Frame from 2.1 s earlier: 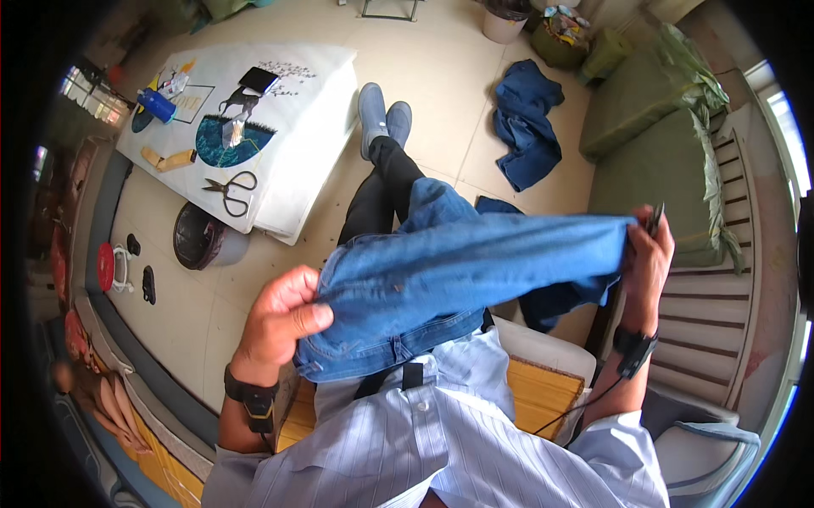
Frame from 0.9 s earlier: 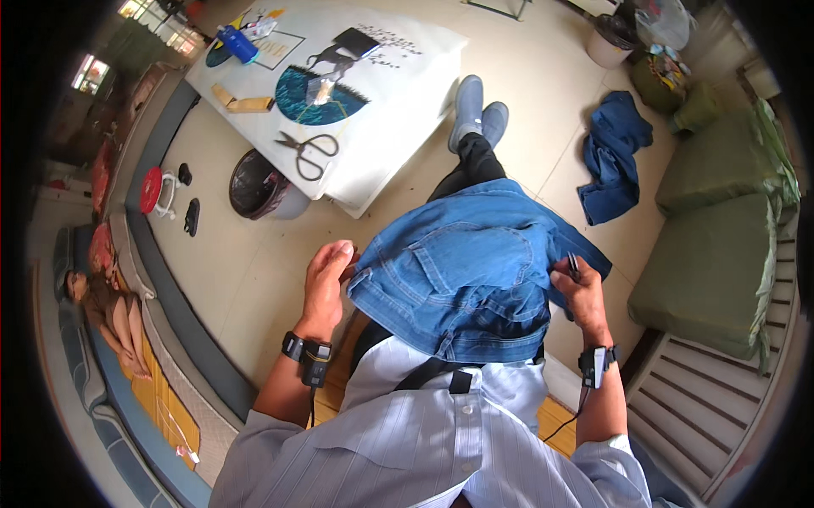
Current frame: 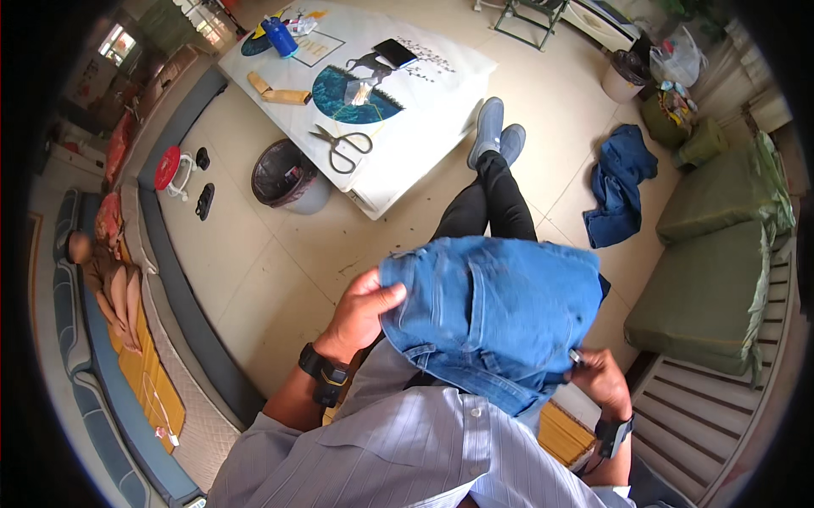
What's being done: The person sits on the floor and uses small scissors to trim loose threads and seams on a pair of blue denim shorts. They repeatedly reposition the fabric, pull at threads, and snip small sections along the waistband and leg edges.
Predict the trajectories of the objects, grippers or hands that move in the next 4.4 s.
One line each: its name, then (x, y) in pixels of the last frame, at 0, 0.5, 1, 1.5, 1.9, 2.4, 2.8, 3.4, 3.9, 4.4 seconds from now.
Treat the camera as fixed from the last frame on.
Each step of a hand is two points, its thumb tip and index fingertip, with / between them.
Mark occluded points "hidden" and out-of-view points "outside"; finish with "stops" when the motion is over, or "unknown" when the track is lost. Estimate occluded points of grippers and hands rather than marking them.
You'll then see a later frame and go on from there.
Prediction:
small thread snips: (579, 358) (609, 367) (498, 304) (456, 300) (454, 299) (456, 297) (520, 279) (563, 291) (572, 318) (524, 336)
left hand: (403, 289)/(419, 272) (416, 294)/(424, 286) (434, 287)/(420, 296) (439, 301)/(439, 289) (441, 303)/(440, 293) (443, 304)/(440, 294) (438, 299)/(435, 293) (407, 286)/(416, 270) (393, 275)/(389, 271) (454, 291)/(462, 267)
right hand: (567, 374)/(566, 369) (590, 378)/(589, 376) (492, 319)/(493, 298) (455, 319)/(466, 297) (454, 316)/(464, 296) (455, 313)/(464, 296) (515, 288)/(514, 279) (557, 302)/(558, 292) (574, 326)/(567, 323) (521, 351)/(523, 338)

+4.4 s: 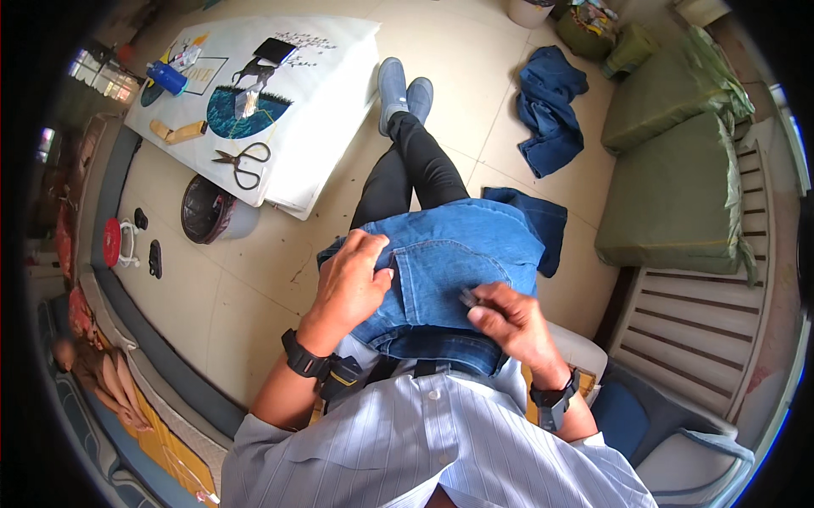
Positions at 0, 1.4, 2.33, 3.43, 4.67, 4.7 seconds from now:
small thread snips: (472, 300) (430, 262) (408, 255) (440, 232) (476, 274) (476, 274)
left hand: (384, 272)/(383, 245) (387, 256)/(385, 255) (383, 252)/(383, 254) (334, 249)/(335, 251) (424, 273)/(418, 250) (426, 275)/(422, 257)
right hand: (473, 316)/(473, 301) (436, 277)/(437, 261) (421, 267)/(419, 253) (439, 244)/(440, 233) (471, 285)/(475, 279) (471, 286)/(474, 280)

